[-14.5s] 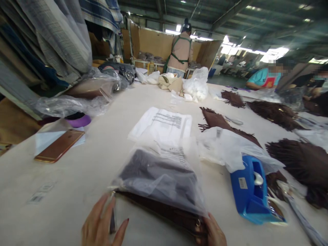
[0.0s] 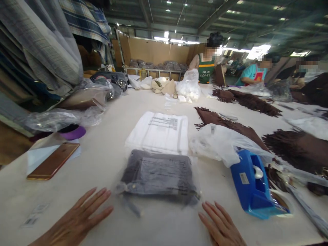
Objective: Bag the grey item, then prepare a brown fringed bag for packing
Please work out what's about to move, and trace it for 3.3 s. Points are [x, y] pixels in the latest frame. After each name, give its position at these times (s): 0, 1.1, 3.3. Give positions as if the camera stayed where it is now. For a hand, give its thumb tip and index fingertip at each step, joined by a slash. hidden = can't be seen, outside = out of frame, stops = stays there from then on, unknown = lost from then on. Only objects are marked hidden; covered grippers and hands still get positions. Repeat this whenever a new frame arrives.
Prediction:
left hand: [95, 214]/[116, 212] [153, 195]/[162, 183] [163, 196]/[167, 175]
right hand: [212, 233]/[203, 216] [199, 191]/[197, 201] [196, 196]/[197, 204]

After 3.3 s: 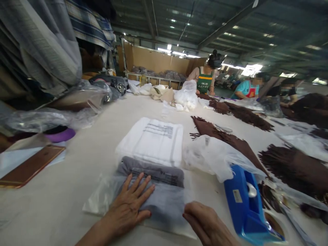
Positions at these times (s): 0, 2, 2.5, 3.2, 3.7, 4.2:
dark folded clutch bag: [151, 191] hidden hidden [142, 197] [146, 193] [151, 192]
clear plastic packing bag: [143, 195] hidden hidden [143, 198] [147, 194] [152, 193]
strip of clear tape: hidden hidden [274, 245] [119, 189] [127, 175] hidden
right hand: [186, 216]/[186, 225] [277, 223]/[270, 223] outside [125, 188]/[128, 191] [131, 174]/[134, 172] [101, 219]/[105, 197]

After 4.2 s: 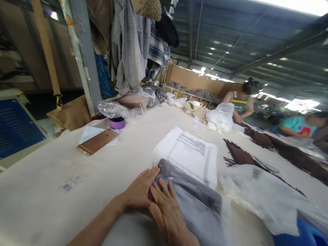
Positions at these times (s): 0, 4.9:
dark folded clutch bag: [187, 205] [159, 117]
clear plastic packing bag: [188, 206] [159, 117]
left hand: [155, 202]/[158, 171] [226, 193]/[233, 163]
right hand: [146, 210]/[148, 189] outside

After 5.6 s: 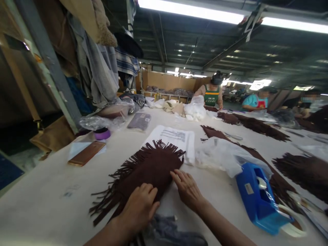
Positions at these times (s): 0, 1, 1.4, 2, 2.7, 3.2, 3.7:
brown fringed suede bag: [143, 176] [159, 157] [156, 178] [158, 138] [159, 196] [164, 189] [160, 197]
left hand: [153, 201]/[157, 194] [117, 179]/[123, 169] [120, 175]/[121, 175] [120, 125]/[123, 127] [147, 212]/[155, 198] [160, 207]/[174, 195] [175, 221]/[181, 212]
right hand: [179, 186]/[169, 176] [167, 146]/[166, 146] [181, 173]/[177, 165] [193, 137]/[189, 139] [194, 215]/[184, 208] unknown

